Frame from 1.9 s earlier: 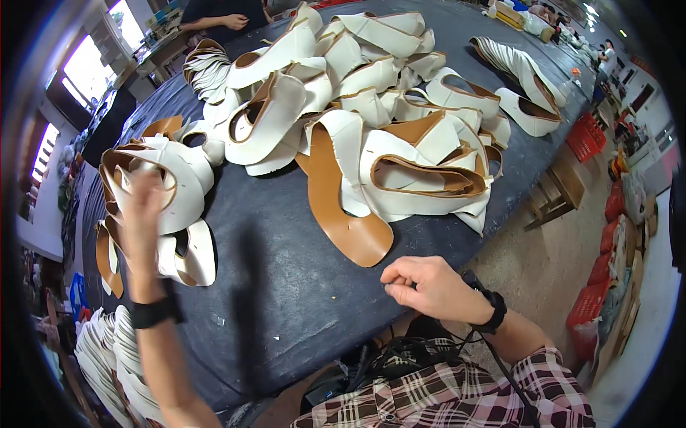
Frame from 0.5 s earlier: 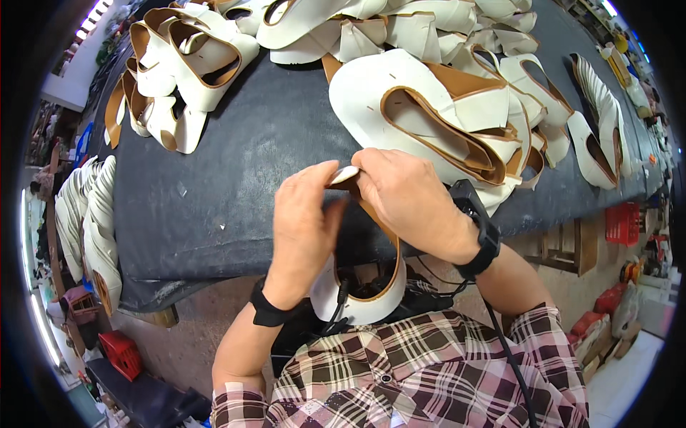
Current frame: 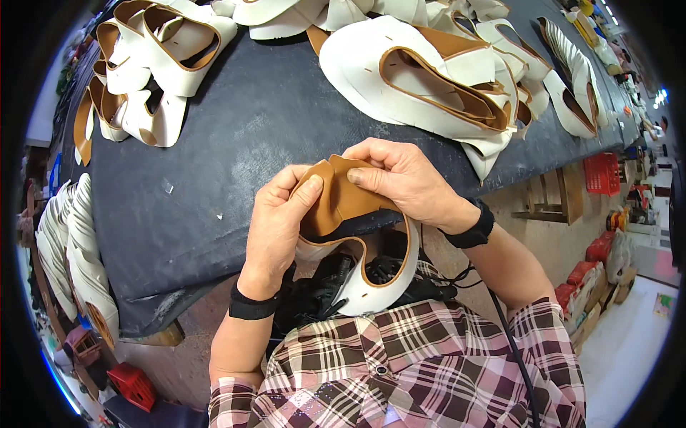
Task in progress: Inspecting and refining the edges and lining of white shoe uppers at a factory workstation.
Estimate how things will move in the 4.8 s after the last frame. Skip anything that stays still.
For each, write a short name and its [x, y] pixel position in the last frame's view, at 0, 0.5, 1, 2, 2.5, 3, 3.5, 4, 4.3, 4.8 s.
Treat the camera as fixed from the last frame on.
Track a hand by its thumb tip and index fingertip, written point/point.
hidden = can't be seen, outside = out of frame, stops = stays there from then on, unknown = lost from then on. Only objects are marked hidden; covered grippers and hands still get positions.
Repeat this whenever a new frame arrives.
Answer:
white shoe upper with tan lining: [356, 235] [356, 238] [387, 222] [375, 217] [376, 206] [379, 204] [370, 199] [368, 190] stops
left hand: [319, 177]/[328, 176] [319, 187]/[329, 183] [342, 186]/[345, 178] [333, 185]/[333, 181] [330, 186]/[329, 180] [335, 187]/[334, 179] [327, 178]/[326, 176] [328, 176]/[324, 174] [331, 176]/[329, 173] [327, 172]/[332, 177]
right hand: [350, 176]/[339, 169] [346, 185]/[337, 179] [370, 175]/[368, 172] [351, 178]/[358, 171] [350, 177]/[354, 170] [354, 176]/[358, 169] [344, 173]/[347, 161] [346, 167]/[353, 160] [350, 168]/[352, 162] [349, 172]/[339, 163]

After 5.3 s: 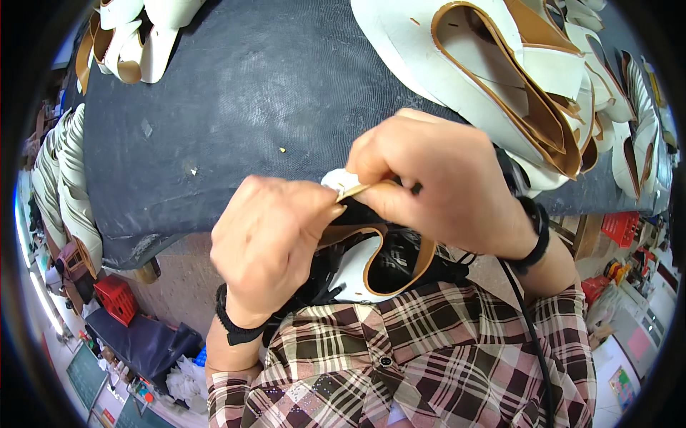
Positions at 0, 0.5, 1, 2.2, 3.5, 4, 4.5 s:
white shoe upper with tan lining: [373, 241] [305, 310] [287, 330] [347, 250] hidden outside outside
white shoe upper with tan lining: [466, 73] [466, 73] [466, 73] [466, 73] [466, 73] [479, 58] [461, 55]
left hand: [324, 200]/[324, 196] [307, 241]/[292, 253] [289, 244]/[287, 245] [322, 216]/[322, 210] unknown
right hand: [372, 185]/[367, 176] [354, 253]/[355, 253] [329, 248]/[324, 257] [377, 221]/[368, 201] [421, 198]/[423, 186] [524, 165]/[541, 147] [544, 159]/[558, 138]

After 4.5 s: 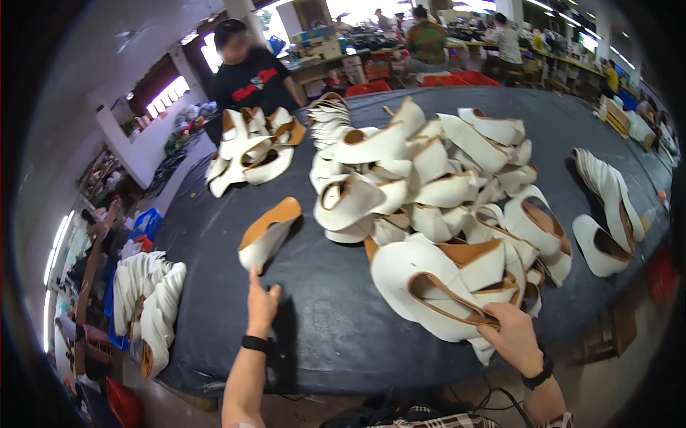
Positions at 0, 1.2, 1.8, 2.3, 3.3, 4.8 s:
white shoe upper with tan lining: [431, 289] [377, 345] [388, 309] [326, 335] [403, 397] [407, 399]
white shoe upper with tan lining: hidden hidden [398, 351] [397, 315] [368, 327] [368, 327]
left hand: [275, 288]/[252, 265] [394, 365]/[405, 310] [371, 291]/[371, 279] [294, 325]/[288, 292] [381, 357]/[381, 347] [391, 359]/[393, 354]
right hand: [482, 328]/[489, 311] [428, 353]/[424, 346] [416, 356]/[438, 314] [403, 335]/[402, 323] [399, 350]/[398, 343] [403, 353]/[405, 349]

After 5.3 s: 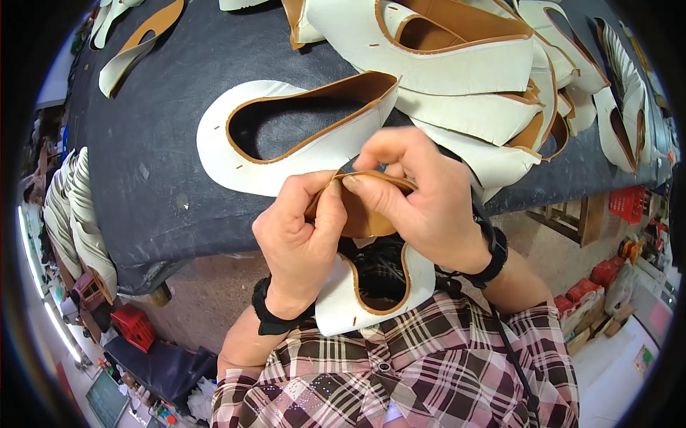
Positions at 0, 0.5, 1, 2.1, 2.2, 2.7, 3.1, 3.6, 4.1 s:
white shoe upper with tan lining: [373, 255] [378, 254] [378, 255] [380, 269] [377, 269] [142, 29] [176, 10] stops
white shoe upper with tan lining: [292, 131] [292, 131] [292, 131] [292, 131] [292, 131] [292, 131] [300, 132] [381, 242] [400, 258]
left hand: [332, 185]/[329, 175] [332, 185]/[331, 172] [345, 177]/[347, 178] [334, 205]/[334, 211] [331, 207]/[330, 212] unknown
right hand: [353, 180]/[370, 167] [356, 176]/[365, 167] [365, 170]/[369, 160] [350, 213]/[339, 185] [348, 214]/[336, 186] [355, 161]/[366, 157] [370, 103]/[405, 90] [401, 136]/[392, 121] [391, 166]/[384, 159]

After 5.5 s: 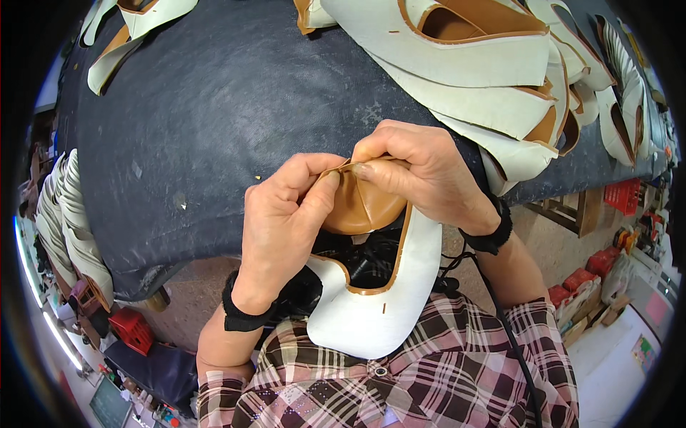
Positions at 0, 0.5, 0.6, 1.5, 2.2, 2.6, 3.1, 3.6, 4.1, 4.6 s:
white shoe upper with tan lining: [373, 262] [384, 254] [382, 251] [396, 240] [406, 250] [412, 280] [430, 295] [410, 291] [362, 296] [236, 279]
left hand: [333, 176]/[340, 166] [335, 170]/[339, 161] [333, 169]/[335, 162] [348, 165]/[350, 152] [353, 166]/[361, 163] [357, 187]/[363, 188] [363, 188]/[372, 200] [341, 172]/[360, 196] [327, 188]/[322, 196] [242, 177]/[237, 172]
right hand: [360, 170]/[359, 164] [364, 163]/[367, 154] [363, 161]/[371, 150] [378, 155]/[388, 147] [380, 163]/[384, 156] [377, 183]/[379, 177] [399, 212]/[381, 186] [384, 208]/[372, 181] [346, 201]/[339, 176] [258, 173]/[252, 151]

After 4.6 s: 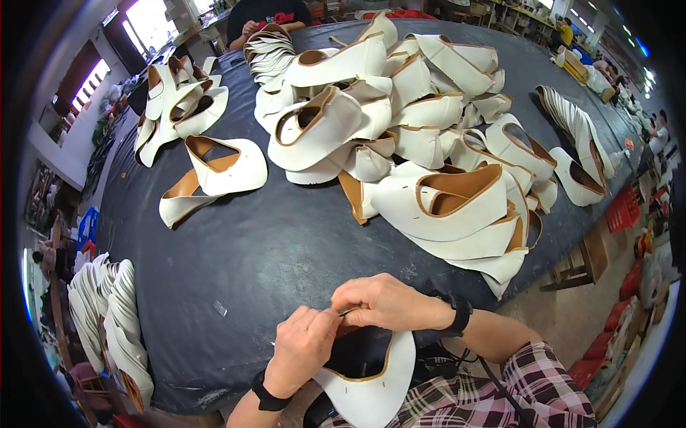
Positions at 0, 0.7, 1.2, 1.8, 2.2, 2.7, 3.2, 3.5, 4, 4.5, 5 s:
white shoe upper with tan lining: [362, 366] [235, 118] [317, 90] [317, 90] hidden hidden hidden hidden hidden hidden hidden
white shoe upper with tan lining: [314, 128] [314, 128] [357, 176] [432, 312] [435, 325] [429, 333] [420, 337] [425, 340] [429, 344] [431, 345] [435, 345]
left hand: [337, 320]/[336, 317] [280, 112]/[268, 93] [368, 157]/[340, 130] [396, 288]/[390, 257] [403, 299]/[403, 292] [394, 296]/[398, 296] [393, 305]/[395, 299] [396, 310]/[397, 302] [398, 318]/[399, 310] [401, 319]/[402, 312] [401, 323]/[400, 316]
right hand: [349, 317]/[343, 305] [377, 312]/[373, 306] [438, 241]/[442, 195] [425, 267]/[418, 254] [428, 283]/[418, 282] [416, 294]/[410, 292] [410, 298]/[407, 292] [415, 308]/[412, 304] [414, 310]/[411, 305] [417, 309]/[417, 306] [422, 311]/[424, 302]

